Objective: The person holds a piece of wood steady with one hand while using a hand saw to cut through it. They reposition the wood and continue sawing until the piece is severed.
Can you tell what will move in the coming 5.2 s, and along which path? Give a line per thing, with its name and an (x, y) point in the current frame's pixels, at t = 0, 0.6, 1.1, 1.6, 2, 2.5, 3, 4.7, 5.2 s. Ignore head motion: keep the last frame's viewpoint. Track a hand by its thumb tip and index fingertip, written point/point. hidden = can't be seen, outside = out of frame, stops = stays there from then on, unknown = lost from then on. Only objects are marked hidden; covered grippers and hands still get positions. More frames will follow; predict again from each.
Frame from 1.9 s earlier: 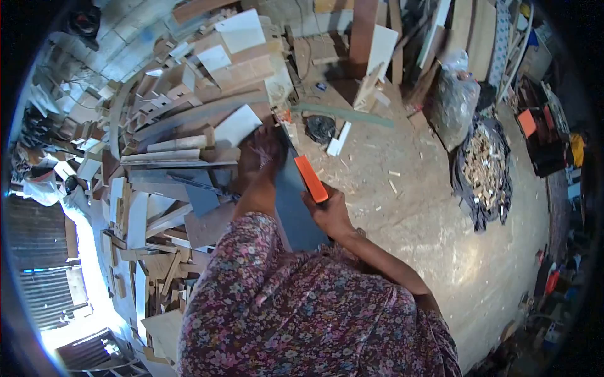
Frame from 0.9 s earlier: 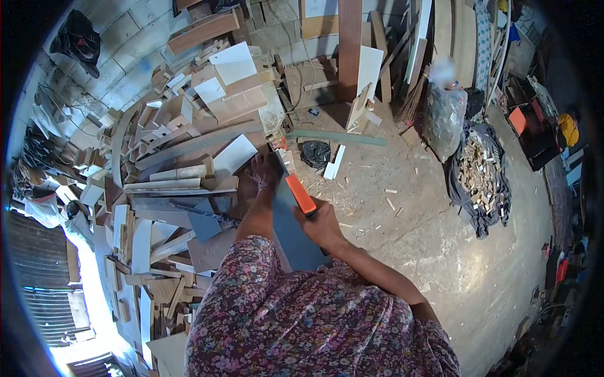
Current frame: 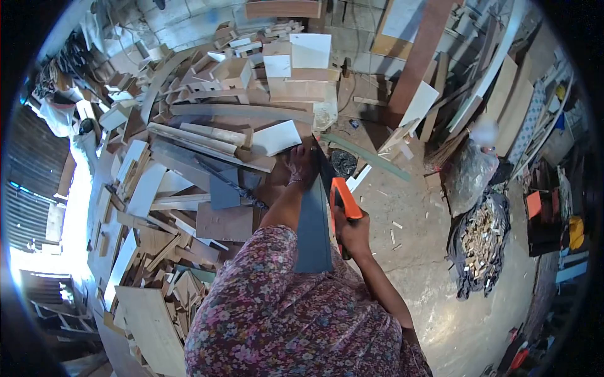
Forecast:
hand saw with orange handle: (338, 188) (341, 192) (332, 169) (328, 178) (334, 184) (328, 178) (336, 183) (328, 181) (338, 182)
right hand: (337, 211)/(340, 211) (335, 213)/(338, 212) (327, 183)/(331, 183) (322, 194)/(327, 194) (326, 200)/(331, 200) (321, 196)/(326, 196) (327, 202)/(332, 201) (322, 201)/(328, 201) (331, 200)/(338, 202)

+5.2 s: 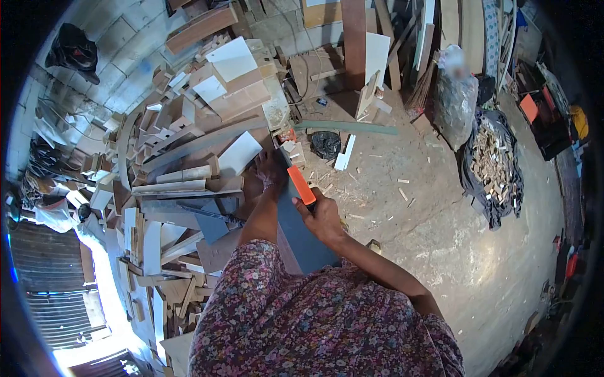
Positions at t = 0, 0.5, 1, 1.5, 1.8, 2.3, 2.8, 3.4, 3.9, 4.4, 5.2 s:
hand saw with orange handle: (296, 178) (295, 187) (286, 171) (307, 190) (285, 170) (293, 189) (283, 188) (289, 177) (296, 186) (295, 190) (294, 169)
left hand: (279, 159)/(273, 150) (279, 158)/(274, 150) (279, 158)/(274, 149) (277, 159)/(273, 149) (279, 160)/(273, 150) (276, 157)/(273, 148) (275, 161)/(271, 150) (276, 160)/(272, 149) (294, 151)/(287, 141) (301, 186)/(294, 172) (291, 188)/(282, 176)
right hand: (295, 199)/(306, 196) (293, 211)/(304, 207) (287, 192)/(295, 189) (309, 212)/(315, 209) (286, 187)/(291, 185) (301, 207)/(309, 206) (286, 209)/(294, 212) (291, 196)/(295, 193) (298, 208)/(303, 201) (297, 216)/(303, 203) (293, 184)/(300, 181)

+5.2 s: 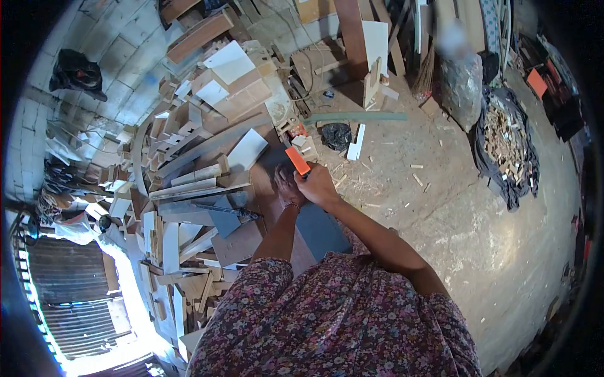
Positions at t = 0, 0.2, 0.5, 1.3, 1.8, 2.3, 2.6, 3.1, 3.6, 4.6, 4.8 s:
left hand: (298, 178)/(289, 168) (292, 176)/(283, 171) (286, 175)/(283, 173) (290, 175)/(287, 175) (287, 176)/(286, 176) (286, 165)/(286, 168) (283, 160)/(281, 168) (284, 161)/(282, 167) (286, 164)/(280, 169) (285, 159)/(280, 166) (284, 156)/(280, 162)

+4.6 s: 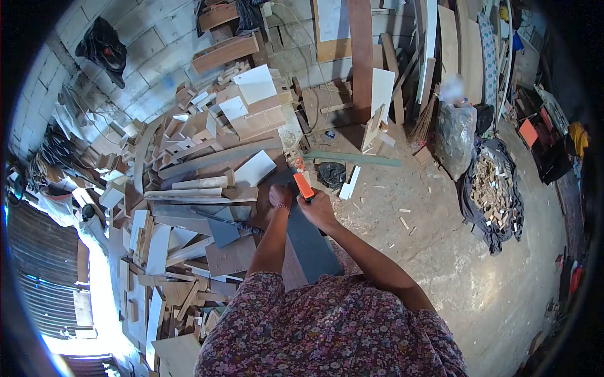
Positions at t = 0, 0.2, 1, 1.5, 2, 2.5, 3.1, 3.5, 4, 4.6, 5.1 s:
left hand: (290, 183)/(284, 189) (290, 180)/(285, 186) (290, 174)/(285, 179) (290, 173)/(286, 169) stops
right hand: (299, 196)/(305, 195) (296, 196)/(305, 197) (296, 196)/(309, 193) (298, 197)/(307, 193) (308, 212)/(315, 207) (300, 186)/(306, 183) (305, 206)/(310, 205) (311, 204)/(317, 201) (298, 186)/(305, 184) (313, 204)/(319, 198) (296, 186)/(305, 183)

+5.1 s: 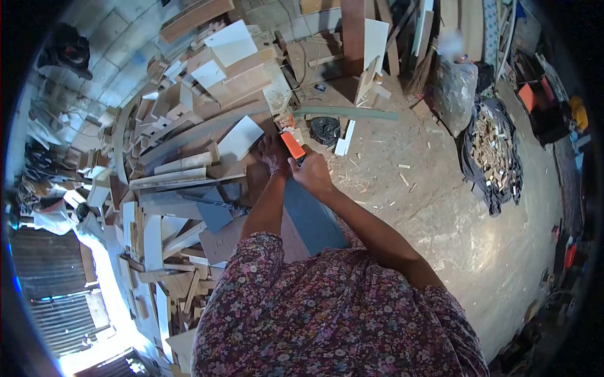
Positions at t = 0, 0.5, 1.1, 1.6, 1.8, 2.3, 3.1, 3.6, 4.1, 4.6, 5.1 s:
hand saw with orange handle: (291, 143) (303, 159) (298, 161) (309, 163) (289, 144) (294, 142) (306, 183) (305, 175) (299, 175) (307, 172) (295, 151)
right hand: (290, 159)/(300, 154) (304, 180)/(314, 173) (299, 184)/(307, 178) (310, 184)/(318, 179) (290, 161)/(299, 154) (291, 161)/(300, 150) (313, 203)/(321, 206) (311, 189)/(319, 191) (305, 197)/(312, 195) (311, 188)/(319, 187) (297, 160)/(301, 161)

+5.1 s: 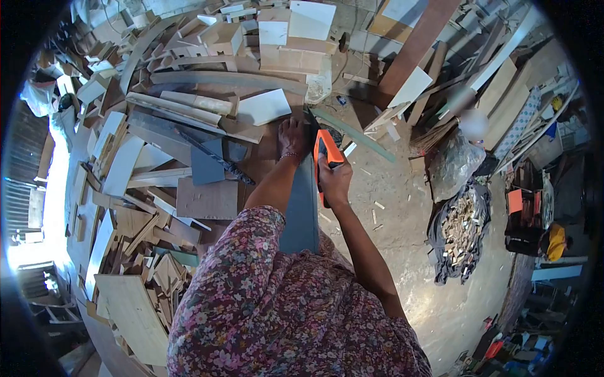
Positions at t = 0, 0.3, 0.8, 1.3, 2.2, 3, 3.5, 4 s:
hand saw with orange handle: (324, 147) (326, 143) (334, 188) (326, 154) (333, 178) (326, 141) (333, 183) (326, 153)
right hand: (322, 156)/(324, 159) (326, 145)/(327, 147) (332, 208)/(336, 212) (321, 168)/(326, 168) (328, 197)/(333, 196) (325, 136)/(326, 147) (331, 203)/(335, 208) (320, 165)/(326, 167)

